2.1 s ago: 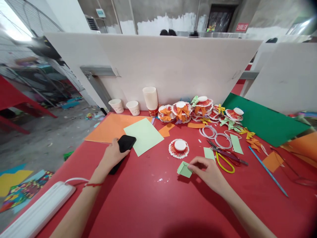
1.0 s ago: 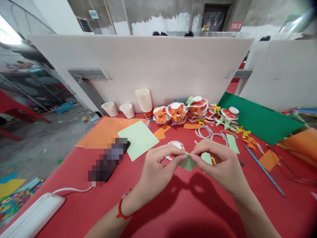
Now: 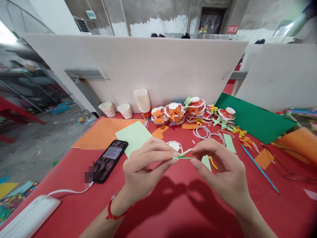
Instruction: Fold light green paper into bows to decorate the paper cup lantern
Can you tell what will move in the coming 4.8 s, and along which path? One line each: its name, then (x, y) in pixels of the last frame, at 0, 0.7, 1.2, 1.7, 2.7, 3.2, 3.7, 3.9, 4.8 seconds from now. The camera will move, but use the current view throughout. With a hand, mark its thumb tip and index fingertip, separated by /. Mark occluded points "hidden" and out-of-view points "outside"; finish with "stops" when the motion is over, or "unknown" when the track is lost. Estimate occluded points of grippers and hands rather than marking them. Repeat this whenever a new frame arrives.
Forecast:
light green folded paper bow: (184, 156) (188, 162) (187, 164) (186, 167) (179, 151) (178, 153) (180, 157) (181, 159) (180, 154)
left hand: (176, 158)/(182, 158) (184, 160)/(189, 164) (180, 159)/(186, 166) (178, 160)/(180, 170) (172, 146)/(172, 152) (176, 147)/(178, 144) (181, 155)/(182, 148) (182, 158)/(183, 148) (177, 154)/(180, 143)
right hand: (194, 157)/(194, 157) (194, 157)/(194, 162) (193, 157)/(195, 163) (192, 158)/(193, 163) (185, 153)/(185, 159) (180, 158)/(185, 166) (173, 167)/(186, 167) (171, 173)/(187, 168) (186, 155)/(188, 159)

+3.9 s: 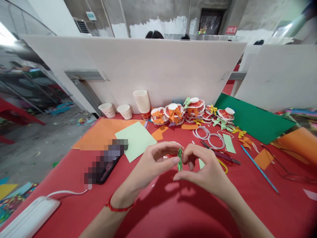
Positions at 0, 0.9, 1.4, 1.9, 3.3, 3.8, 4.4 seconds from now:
light green folded paper bow: (180, 159) (178, 154) (180, 154) (180, 154) (187, 157) (187, 156) (187, 163)
left hand: (181, 158)/(182, 149) (176, 155)/(179, 144) (178, 159)/(182, 143) (171, 155)/(174, 144) (181, 160)/(188, 141) (180, 155)/(181, 154) (178, 159)/(184, 161)
right hand: (169, 173)/(186, 168) (185, 156)/(187, 159) (184, 153)/(185, 151) (184, 153)/(184, 147) (187, 155)/(183, 144) (190, 152)/(187, 151) (186, 159)/(185, 164)

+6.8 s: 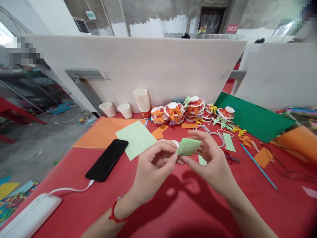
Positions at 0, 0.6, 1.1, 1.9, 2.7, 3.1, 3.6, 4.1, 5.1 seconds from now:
light green folded paper bow: (187, 147) (186, 148) (191, 151) (184, 147) (187, 155) (182, 160) (182, 163) (177, 162) (180, 158)
left hand: (178, 154)/(180, 158) (175, 156)/(176, 163) (179, 159)/(180, 164) (175, 157)/(176, 163) (176, 150)/(182, 151) (177, 149)/(179, 154) (178, 154)/(183, 152) (186, 175)/(184, 149) (178, 164)/(183, 139)
right hand: (181, 157)/(187, 135) (194, 155)/(204, 143) (190, 160)/(194, 143) (196, 155)/(203, 141) (185, 156)/(179, 155) (182, 175)/(179, 158) (180, 186)/(177, 159) (181, 171)/(178, 159) (194, 154)/(188, 152)

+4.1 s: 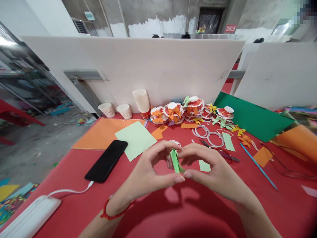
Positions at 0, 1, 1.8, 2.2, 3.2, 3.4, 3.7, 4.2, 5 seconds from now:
light green folded paper bow: (176, 162) (178, 159) (181, 152) (182, 152) (180, 156) (180, 156) (180, 156) (182, 159) (181, 160)
left hand: (185, 176)/(183, 149) (177, 164)/(182, 139) (175, 163)/(170, 143) (171, 160)/(181, 155) (173, 158)/(177, 145) (173, 159)/(177, 147) (175, 159)/(176, 146) (176, 163)/(177, 149) (174, 156)/(178, 154)
right hand: (180, 172)/(177, 159) (193, 154)/(187, 152) (194, 159)/(182, 148) (187, 155)/(178, 154) (186, 157)/(183, 151) (186, 159)/(182, 151) (187, 159)/(183, 151) (188, 164)/(185, 155) (186, 157)/(186, 154)

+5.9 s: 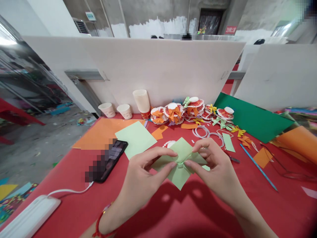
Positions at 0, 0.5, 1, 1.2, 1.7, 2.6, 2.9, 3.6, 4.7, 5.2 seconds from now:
light green folded paper bow: (180, 163) (182, 163) (182, 158) (181, 158) (182, 157) (181, 161) (183, 160) (182, 156) (170, 158) (165, 160)
left hand: (173, 162)/(176, 158) (177, 159)/(174, 143) (183, 158)/(172, 144) (183, 159)/(168, 145) (183, 157)/(179, 155) (184, 160)/(178, 152) (185, 161)/(177, 151) (184, 155)/(185, 154) (173, 163)/(173, 158) (170, 162)/(169, 156)
right hand: (187, 159)/(193, 152) (183, 161)/(195, 148) (182, 157)/(198, 146) (181, 160)/(198, 146) (182, 158)/(197, 144) (182, 160)/(190, 143) (184, 159)/(192, 143) (184, 155)/(194, 140) (178, 164)/(181, 145) (192, 160)/(197, 147)

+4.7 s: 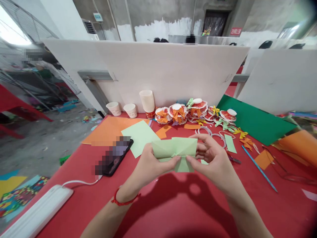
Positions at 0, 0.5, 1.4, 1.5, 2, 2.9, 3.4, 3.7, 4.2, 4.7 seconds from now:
light green folded paper bow: (177, 153) (173, 155) (183, 167) (187, 169) (183, 158) (181, 161) (181, 151) (179, 149) (182, 153) (178, 146)
left hand: (180, 158)/(179, 154) (178, 156)/(176, 152) (183, 171)/(183, 175) (184, 173)/(185, 177) (185, 161)/(183, 164) (182, 162)/(186, 161) (181, 150)/(177, 151) (182, 151)/(178, 144) (184, 157)/(181, 149) (182, 148)/(178, 142)
right hand: (185, 158)/(188, 142) (198, 155)/(202, 143) (194, 161)/(198, 139) (190, 164)/(190, 148) (188, 159)/(188, 160) (194, 159)/(191, 160) (204, 161)/(188, 164) (188, 155)/(194, 135) (187, 159)/(193, 142) (185, 155)/(191, 139)

